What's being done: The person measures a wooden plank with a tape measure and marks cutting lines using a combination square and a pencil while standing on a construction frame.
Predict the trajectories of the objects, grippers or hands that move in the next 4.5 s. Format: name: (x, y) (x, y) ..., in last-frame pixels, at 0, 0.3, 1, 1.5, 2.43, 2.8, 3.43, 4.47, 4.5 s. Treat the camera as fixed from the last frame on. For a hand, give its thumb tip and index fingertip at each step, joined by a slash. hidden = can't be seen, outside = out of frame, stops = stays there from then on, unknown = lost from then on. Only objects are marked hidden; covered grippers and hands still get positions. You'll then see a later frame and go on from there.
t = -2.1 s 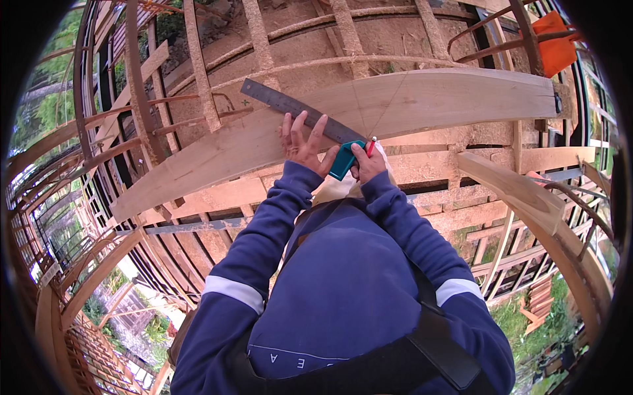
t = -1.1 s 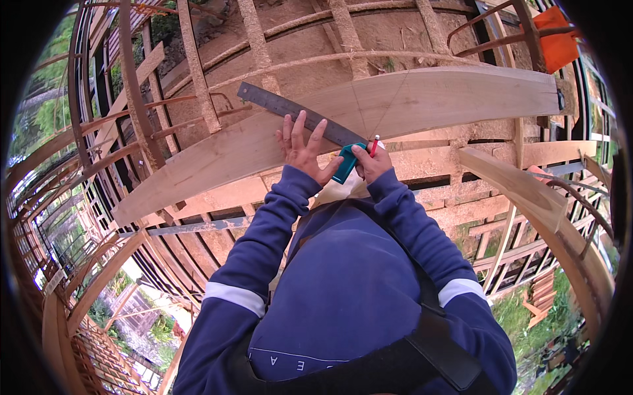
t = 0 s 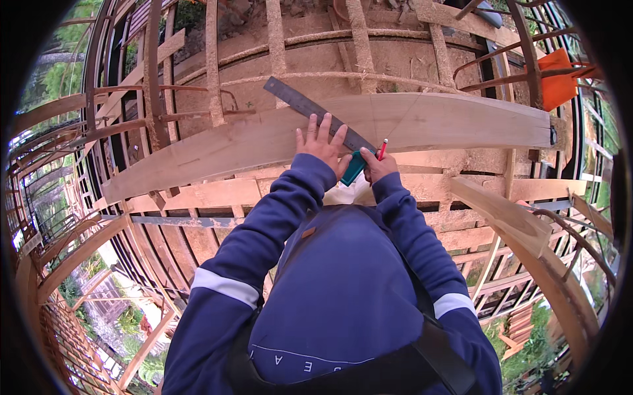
red pencil: (383, 149) (405, 162) (406, 150) (359, 110) (337, 103) (338, 100) (381, 134) (338, 101) (340, 103)
left hand: (348, 155)/(343, 125) (346, 154)/(343, 124) (342, 155)/(343, 123) (338, 150)/(335, 118) (329, 142)/(332, 118) (332, 136)/(334, 118) (328, 140)/(334, 118) (321, 143)/(336, 116) (321, 143)/(335, 116)
right hand: (365, 147)/(367, 158) (386, 159)/(383, 163) (392, 148)/(388, 153) (352, 106)/(351, 106) (331, 102)/(331, 99) (333, 100)/(332, 98) (375, 135)/(373, 133) (331, 102)/(331, 98) (334, 104)/(334, 100)

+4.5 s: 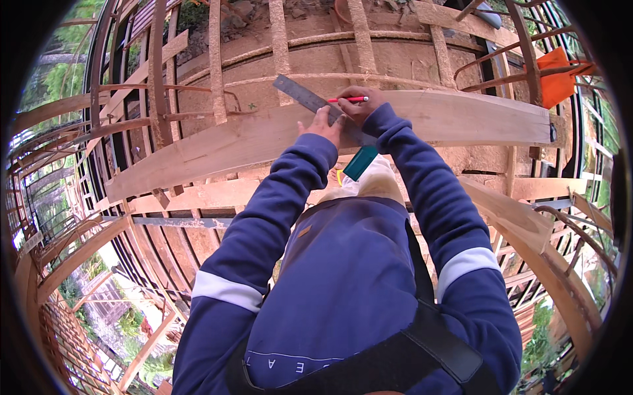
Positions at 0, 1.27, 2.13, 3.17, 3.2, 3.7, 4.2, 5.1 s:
steel square with teal handle: (328, 110) (330, 114) (288, 225) (207, 275) (203, 272) (147, 218) (148, 168) (150, 154)
red pencil: (347, 100) (401, 175) (347, 205) (210, 135) (209, 135) (212, 137) (216, 135) hidden
left hand: (328, 139)/(342, 113) (329, 137)/(340, 116) (304, 217)/(305, 209) (213, 272)/(217, 270) (210, 270)/(214, 267) (163, 225)/(165, 224) (157, 187)/(158, 182) (154, 163)/(157, 165)
right hand: (341, 101)/(341, 97) (392, 166)/(388, 164) (338, 219)/(333, 213) (214, 156)/(209, 140) (214, 157)/(209, 141) (217, 161)/(212, 143) (212, 157)/(212, 140) (237, 233)/(250, 232)

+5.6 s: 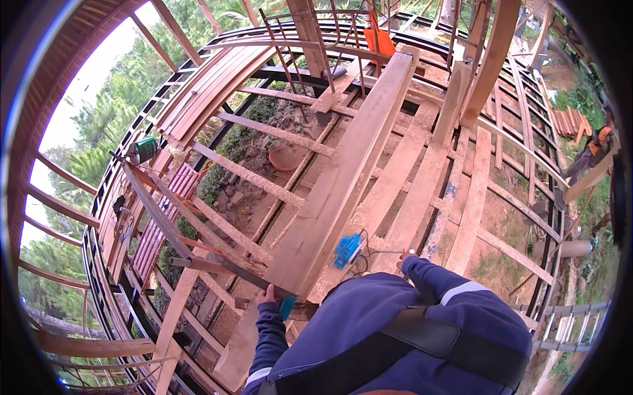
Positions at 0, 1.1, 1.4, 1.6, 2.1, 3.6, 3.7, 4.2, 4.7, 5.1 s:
steel square with teal handle: (255, 280) (260, 281) (286, 273) (302, 264) (296, 254) (309, 228) stops
red pencil: hidden hidden hidden (344, 276) (347, 264) (349, 248) (349, 249) (347, 248) (347, 247) (335, 228)
left hand: (270, 283)/(274, 287) (269, 285)/(272, 287) (292, 276)/(299, 276) (296, 270)/(317, 270) (306, 261)/(308, 259) (310, 260)/(298, 243) (314, 263)/(303, 243) stops
right hand: (399, 263)/(403, 258) (398, 268)/(398, 264) (369, 272)/(369, 268) (344, 287)/(337, 277) (338, 270)/(337, 265) (340, 252)/(342, 249) (339, 252)/(341, 248) (335, 250)/(339, 249) (334, 250)/(337, 249) (326, 258)/(331, 240)

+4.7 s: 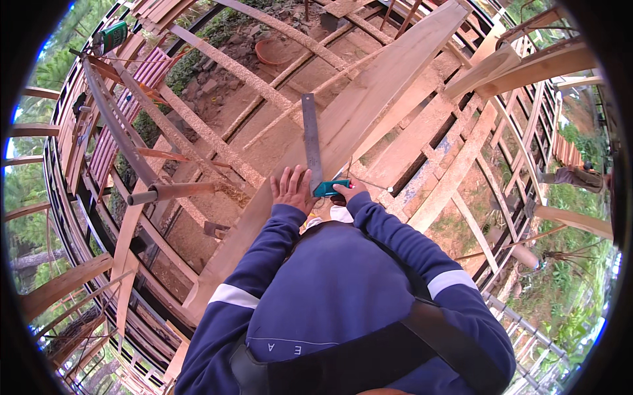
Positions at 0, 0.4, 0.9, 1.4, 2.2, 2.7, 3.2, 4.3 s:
red pencil: (350, 184) (344, 159) (335, 163) (335, 162) (335, 160) (334, 159) (322, 139) (311, 135)
left hand: (317, 198)/(309, 171) (316, 199)/(309, 171) (318, 196)/(310, 169) (318, 194)/(313, 168) (318, 194)/(313, 167) (318, 193)/(313, 167) (318, 193)/(312, 166) (323, 198)/(317, 182)
right hand: (335, 183)/(338, 181) (326, 193)/(336, 173) (327, 193)/(331, 177) (329, 192)/(332, 176) (329, 191)/(332, 175) (329, 191)/(332, 175) (326, 169)/(323, 148) (322, 167)/(315, 140)

